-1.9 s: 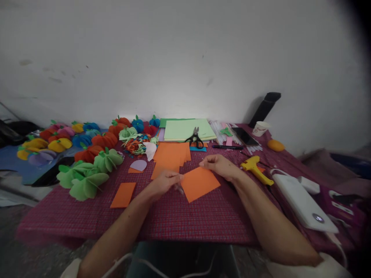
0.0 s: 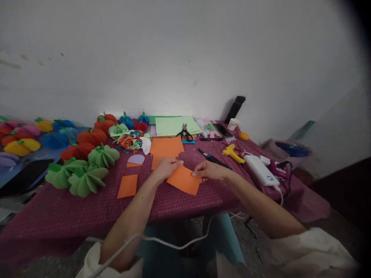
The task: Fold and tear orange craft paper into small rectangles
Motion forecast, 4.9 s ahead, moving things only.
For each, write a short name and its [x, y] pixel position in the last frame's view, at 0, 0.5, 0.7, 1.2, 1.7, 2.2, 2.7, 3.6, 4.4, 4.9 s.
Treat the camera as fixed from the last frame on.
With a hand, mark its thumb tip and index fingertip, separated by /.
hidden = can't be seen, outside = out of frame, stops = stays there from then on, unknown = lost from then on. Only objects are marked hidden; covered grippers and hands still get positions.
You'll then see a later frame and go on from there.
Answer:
folded orange paper: [184, 179] [208, 164] [204, 172] [224, 175] [222, 190] [199, 187] [201, 196] [204, 210] [198, 224] [208, 215]
left hand: [183, 162]/[180, 169] [196, 162]/[204, 167] [203, 176]/[201, 184] [209, 184]/[220, 170] [201, 191]/[210, 190] [196, 186]/[195, 181] [198, 190]/[198, 184] [197, 186]/[196, 170] [202, 208]/[190, 215] [199, 197]/[194, 207]
right hand: [194, 175]/[196, 181] [217, 172]/[214, 177] [215, 180]/[210, 183] [231, 178]/[229, 174] [227, 185]/[228, 180] [209, 186]/[209, 195] [213, 179]/[211, 187] [209, 200]/[209, 204] [222, 209]/[220, 216] [216, 203]/[213, 204]

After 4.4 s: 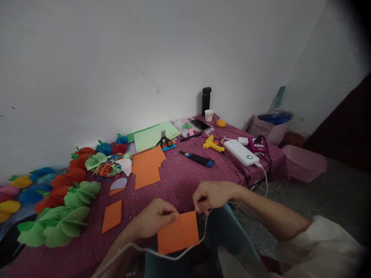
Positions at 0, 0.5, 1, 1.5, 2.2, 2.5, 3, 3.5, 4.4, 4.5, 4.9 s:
folded orange paper: [179, 232] [189, 219] [180, 173] [185, 175] [186, 174] stops
left hand: [179, 215]/[169, 226] [177, 204]/[175, 216] [169, 176]/[168, 167] [189, 188]/[193, 177] [188, 186]/[188, 178] [186, 187]/[187, 178] [184, 179]/[185, 182] stops
right hand: [202, 208]/[202, 215] [193, 205]/[194, 206] [188, 171]/[189, 175] [191, 176]/[191, 171] [193, 173]/[193, 173] [194, 173]/[193, 173] [194, 178]/[193, 176] [195, 177]/[194, 179] [188, 181]/[190, 183] [187, 182]/[190, 183] [188, 185]/[188, 183]

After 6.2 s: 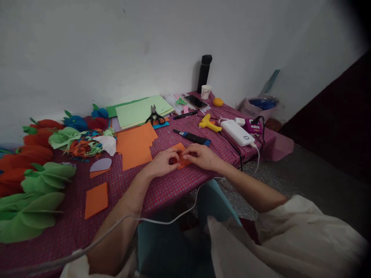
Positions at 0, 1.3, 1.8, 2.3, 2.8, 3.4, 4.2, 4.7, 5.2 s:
blue and black utility knife: [194, 138] [206, 173] [210, 172] [212, 170] [212, 168] [212, 165] [210, 162] [210, 161] [208, 159]
left hand: [180, 164]/[181, 163] [176, 161]/[186, 154] [191, 159]/[191, 149] unknown
right hand: [187, 155]/[184, 156] [216, 182]/[206, 168] [217, 180]/[206, 166] [219, 179]/[209, 166] [219, 176]/[209, 163] [219, 172]/[208, 160] [217, 168]/[207, 158] [218, 168]/[207, 158] [214, 166]/[204, 156]

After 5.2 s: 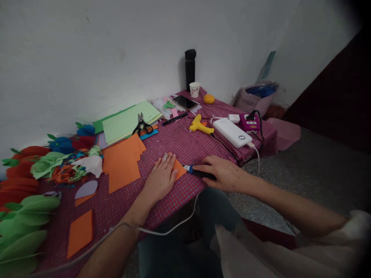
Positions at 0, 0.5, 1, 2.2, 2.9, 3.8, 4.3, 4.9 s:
blue and black utility knife: [198, 172] [198, 171] [195, 169] [193, 163] [192, 163] [190, 160] [193, 155] [181, 141]
right hand: [205, 179]/[193, 169] [207, 177]/[194, 168] [202, 175]/[191, 166] [199, 171]/[189, 162] [196, 169]/[187, 160] [193, 167]/[185, 158] [198, 162]/[190, 152] [172, 155]/[168, 148]

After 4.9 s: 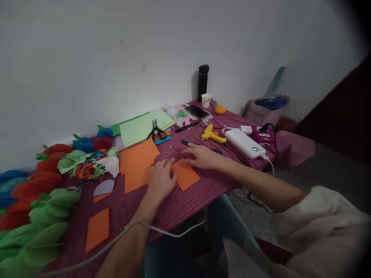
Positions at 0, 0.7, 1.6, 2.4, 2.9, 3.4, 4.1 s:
folded orange paper: [185, 175] [177, 164] [159, 158] [168, 159] [170, 162] stops
blue and black utility knife: [198, 148] hidden [190, 147] stops
left hand: [175, 170]/[176, 159] [170, 163]/[160, 148] [151, 155]/[156, 152] [161, 157]/[165, 152] [163, 157]/[167, 157] [164, 158]/[168, 160] [163, 159]/[168, 165]
right hand: [188, 161]/[184, 153] [177, 156]/[183, 157] [170, 154]/[164, 144] [175, 152]/[169, 154] [176, 154]/[169, 158] [176, 155]/[168, 158] [170, 158]/[169, 160]

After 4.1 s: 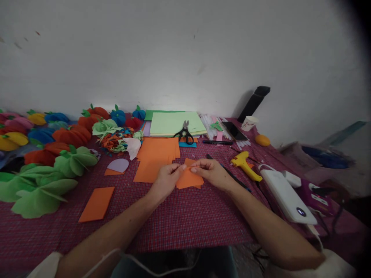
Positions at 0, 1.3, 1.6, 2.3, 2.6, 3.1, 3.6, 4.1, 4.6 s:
folded orange paper: [190, 177] [191, 180] [191, 181] [195, 177] [196, 177] [195, 173] [186, 167] [190, 168] [191, 170]
left hand: [187, 168]/[187, 175] [189, 171]/[187, 179] [189, 172]/[188, 178] [185, 165]/[188, 177] [188, 168]/[189, 179] [189, 170]/[190, 174] [181, 161]/[182, 162] [189, 170]/[187, 177] [190, 173]/[191, 176]
right hand: [194, 170]/[191, 171] [192, 169]/[196, 177] [192, 170]/[196, 177] [198, 164]/[199, 170] [197, 165]/[199, 171] [198, 162]/[200, 169] [193, 171]/[194, 175] [200, 161]/[197, 169] [201, 162]/[199, 168]

